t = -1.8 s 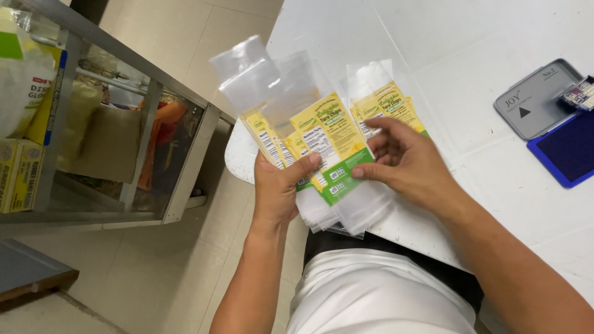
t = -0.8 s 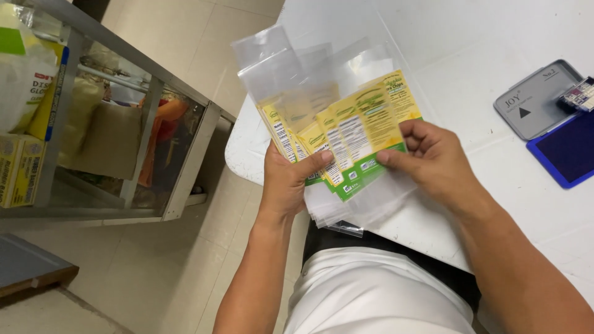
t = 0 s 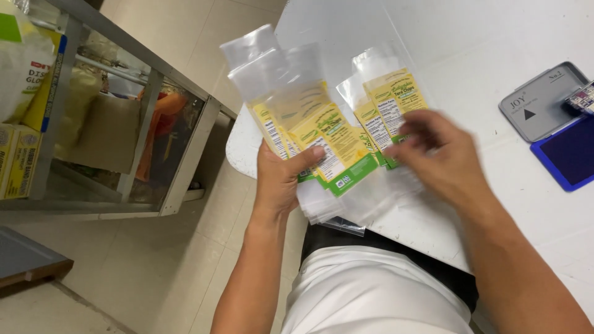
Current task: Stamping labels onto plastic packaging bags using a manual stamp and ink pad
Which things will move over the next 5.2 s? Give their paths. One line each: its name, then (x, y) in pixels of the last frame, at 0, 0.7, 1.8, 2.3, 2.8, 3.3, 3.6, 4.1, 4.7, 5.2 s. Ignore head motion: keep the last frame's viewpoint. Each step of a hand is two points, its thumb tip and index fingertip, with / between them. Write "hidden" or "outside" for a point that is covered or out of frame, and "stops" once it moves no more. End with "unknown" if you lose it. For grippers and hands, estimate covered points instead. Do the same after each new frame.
stack of yellow-labelled plastic bags: (302, 135) (306, 127) (307, 121) (315, 120) (327, 122) (313, 121) (317, 121) stops
left hand: (333, 147)/(308, 116) (332, 150)/(310, 118) (342, 144)/(313, 116) (347, 143)/(322, 117) (357, 142)/(338, 117) (348, 144)/(325, 117) (364, 148)/(335, 118) (345, 146)/(324, 117) (360, 141)/(337, 117) (356, 140)/(327, 112)
right hand: (388, 155)/(404, 121) (415, 136)/(423, 107) (413, 136)/(420, 116) (392, 144)/(399, 133) (367, 166)/(376, 141) (409, 131)/(417, 118) (379, 155)/(399, 114) (409, 126)/(426, 98) (381, 151)/(386, 132) (414, 124)/(445, 98)

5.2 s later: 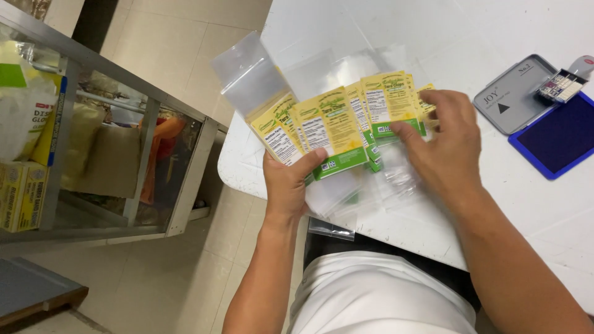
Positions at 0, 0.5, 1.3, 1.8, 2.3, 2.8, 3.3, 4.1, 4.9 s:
stack of yellow-labelled plastic bags: (292, 130) (297, 126) (308, 125) (296, 127) (306, 130) (313, 124) (307, 125) (313, 124) (307, 128)
left hand: (331, 148)/(303, 124) (334, 143)/(313, 122) (332, 142)/(318, 126) (327, 143)/(308, 123) (319, 140)/(308, 125) (336, 144)/(327, 127) (340, 148)/(322, 122) (344, 150)/(326, 127) (322, 144)/(311, 122)
right hand: (390, 128)/(416, 101) (378, 142)/(383, 124) (377, 138)/(381, 122) (414, 115)/(416, 108) (393, 134)/(403, 98) (366, 152)/(372, 129) (397, 133)/(394, 111) (378, 142)/(382, 119) (421, 120)/(425, 94)

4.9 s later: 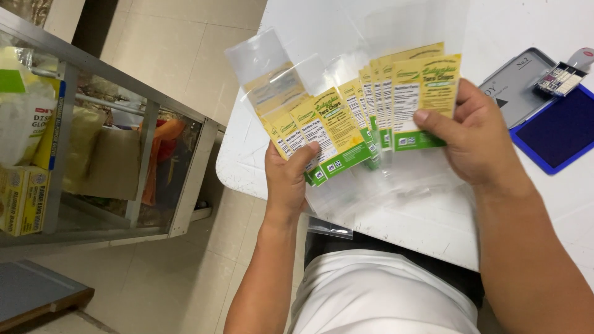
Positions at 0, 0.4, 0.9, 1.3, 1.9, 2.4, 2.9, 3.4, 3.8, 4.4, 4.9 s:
small bunch of yellow-labelled plastic bags: hidden hidden (374, 127) (377, 124) (380, 121) (381, 119) (381, 118) (381, 118) (372, 125) (394, 111) (363, 140)
left hand: (317, 143)/(306, 121) (325, 146)/(310, 123) (329, 142)/(316, 124) (326, 140)/(312, 123) (325, 141)/(311, 124) (322, 142)/(308, 127) (324, 142)/(310, 126) (323, 143)/(313, 125) (327, 147)/(314, 125) (317, 147)/(311, 126) (324, 143)/(319, 131)
right hand: (415, 117)/(420, 91) (397, 125)/(417, 94) (374, 142)/(384, 126) (377, 136)/(389, 120) (380, 131)/(391, 116) (382, 126)/(390, 116) (382, 125)/(390, 115) (389, 126)/(393, 115) (383, 134)/(385, 123) (404, 120)/(415, 104) (365, 142)/(365, 133)

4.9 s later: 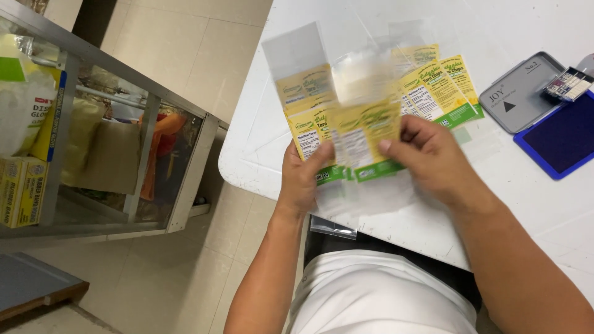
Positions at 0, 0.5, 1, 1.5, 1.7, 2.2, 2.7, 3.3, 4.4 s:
small bunch of yellow-labelled plastic bags: (369, 139) (404, 115) (415, 106) (414, 107) (413, 110) (413, 105) outside outside outside
left hand: (331, 142)/(326, 129) (325, 141)/(321, 118) (319, 140)/(332, 117) (312, 138)/(318, 118) (312, 137)/(319, 119) (304, 138)/(317, 122) (307, 137)/(321, 122) (309, 138)/(321, 122) (322, 141)/(322, 123)
right hand: (373, 142)/(373, 132) (414, 118)/(412, 101) (426, 113)/(425, 90) (423, 102)/(422, 90) (423, 98)/(415, 87) (422, 95)/(413, 86) outside outside (361, 133)/(369, 105)

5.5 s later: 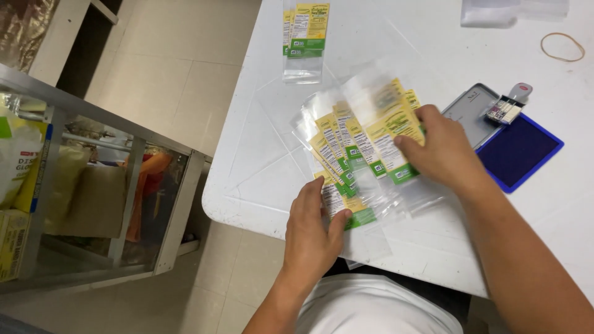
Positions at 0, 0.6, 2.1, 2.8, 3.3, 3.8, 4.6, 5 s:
stack of yellow-labelled plastic bags: (357, 158) (361, 161) (349, 168) (299, 150) (308, 147) (323, 147) (317, 148) (317, 148)
blue ink pad with grey lid: (501, 137) (501, 137) (501, 137) (501, 137) (489, 138) (485, 133) (513, 126) (513, 126)
grey-handled date stamp: (509, 106) (509, 106) (509, 106) (509, 106) (509, 106) (509, 106) (519, 117) (531, 116)
left hand: (345, 211)/(322, 178) (367, 226)/(336, 182) (319, 162)/(279, 141) (311, 180)/(255, 146) (319, 180)/(274, 136) (314, 176)/(274, 141) stops
right hand: (397, 140)/(411, 121) (366, 152)/(393, 128) (354, 197)/(376, 161) (372, 163)/(378, 140) (551, 126)/(556, 142) (539, 143)/(535, 143) (544, 127)/(535, 111) (552, 127)/(556, 108)

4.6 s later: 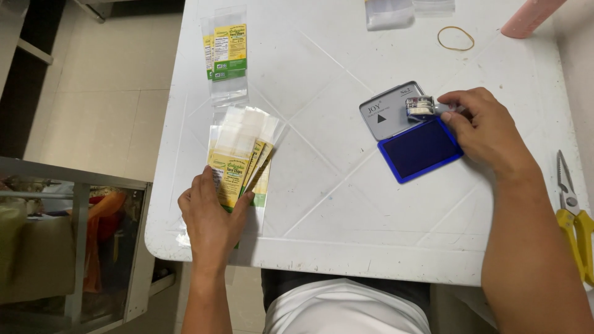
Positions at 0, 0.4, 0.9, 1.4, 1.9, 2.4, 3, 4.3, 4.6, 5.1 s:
single yellow-labelled plastic bag: hidden hidden hidden hidden (202, 178) (206, 183) (270, 153) (325, 118) stops
grey-handled date stamp: (431, 108) (437, 106) (430, 137) (453, 112) (442, 120) (442, 118) (440, 117) (420, 112) (369, 120) (339, 119)
left hand: (247, 194)/(207, 168) (248, 193)/(208, 169) (249, 194)/(210, 168) (246, 194)/(196, 166) (189, 184)/(183, 158) (192, 186)/(185, 174) (254, 158)/(256, 154) (344, 183)/(335, 164) (350, 175)/(338, 157) (347, 170)/(338, 156)
right hand: (448, 115)/(439, 101) (452, 115)/(452, 97) (434, 141)/(423, 120) (457, 111)/(465, 90) (447, 115)/(448, 95) (449, 114)/(452, 91) (446, 115)/(447, 95) (428, 112)/(438, 86) (379, 116)/(376, 97) (342, 120)/(333, 103)

